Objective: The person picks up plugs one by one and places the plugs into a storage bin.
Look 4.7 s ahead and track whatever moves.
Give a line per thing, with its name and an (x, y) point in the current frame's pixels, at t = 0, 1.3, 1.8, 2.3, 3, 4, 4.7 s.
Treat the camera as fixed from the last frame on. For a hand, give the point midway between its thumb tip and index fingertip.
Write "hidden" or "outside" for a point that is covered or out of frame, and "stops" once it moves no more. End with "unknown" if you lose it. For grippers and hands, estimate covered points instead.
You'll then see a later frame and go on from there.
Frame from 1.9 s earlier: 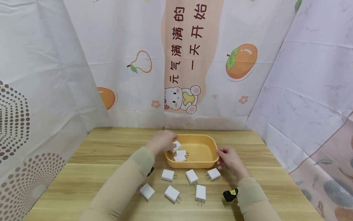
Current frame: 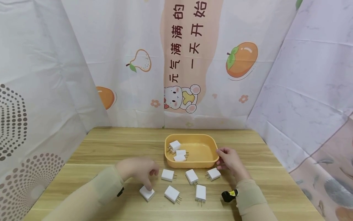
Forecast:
white plug: (147, 193) (152, 190) (152, 190) (152, 190) (155, 181) (157, 162) (168, 149)
left hand: (156, 185) (152, 192) (152, 193) (153, 194) (158, 185) (163, 165) (173, 152)

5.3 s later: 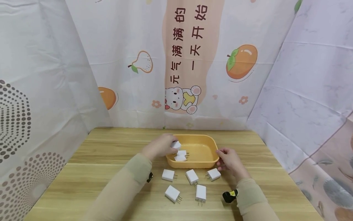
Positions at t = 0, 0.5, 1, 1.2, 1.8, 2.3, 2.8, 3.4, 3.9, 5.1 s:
left hand: (181, 147) (185, 147) (184, 148) (184, 149) (184, 147) (184, 147) (181, 147) (176, 150) (165, 148) (164, 159)

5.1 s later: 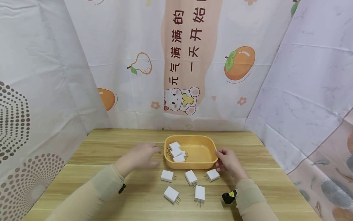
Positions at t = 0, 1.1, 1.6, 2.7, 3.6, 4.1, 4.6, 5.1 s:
white plug: (167, 176) (167, 176) (168, 176) (169, 177) (166, 162) (167, 160) (172, 154) (182, 150)
left hand: (163, 160) (169, 180) (170, 180) (171, 181) (170, 165) (171, 163) (176, 157) (186, 154)

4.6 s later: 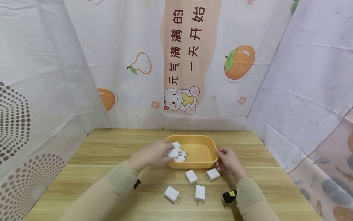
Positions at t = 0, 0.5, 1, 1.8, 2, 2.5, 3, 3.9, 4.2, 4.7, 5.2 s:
white plug: (172, 153) (183, 150) (190, 149) (194, 151) (195, 154) (193, 160) stops
left hand: (177, 157) (186, 154) (193, 153) (196, 157) (197, 159) (198, 157) (196, 154) (190, 157) (186, 160) (177, 164) (175, 165)

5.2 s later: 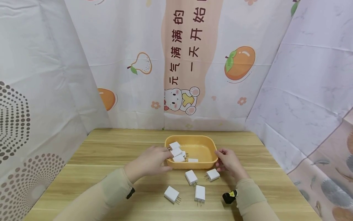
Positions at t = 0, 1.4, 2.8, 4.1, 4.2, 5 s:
white plug: (172, 195) (172, 195) (172, 197) (173, 196) (173, 194) (175, 180)
left hand: (175, 165) (174, 197) (172, 200) (174, 200) (174, 199) (179, 185)

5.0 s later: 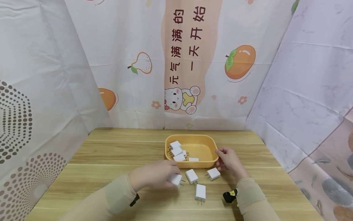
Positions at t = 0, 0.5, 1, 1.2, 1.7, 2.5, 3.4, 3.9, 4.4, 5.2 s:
white plug: (175, 179) (177, 174) (182, 161) (184, 154) (188, 147) (192, 152) (195, 151) stops
left hand: (179, 184) (181, 178) (187, 164) (189, 158) (191, 152) (195, 152) (194, 149) (189, 145) (180, 141) (169, 148)
right hand: (220, 153) (220, 153) (220, 153) (220, 153) (220, 153) (220, 153) (220, 153) (222, 152) (228, 147) (225, 148)

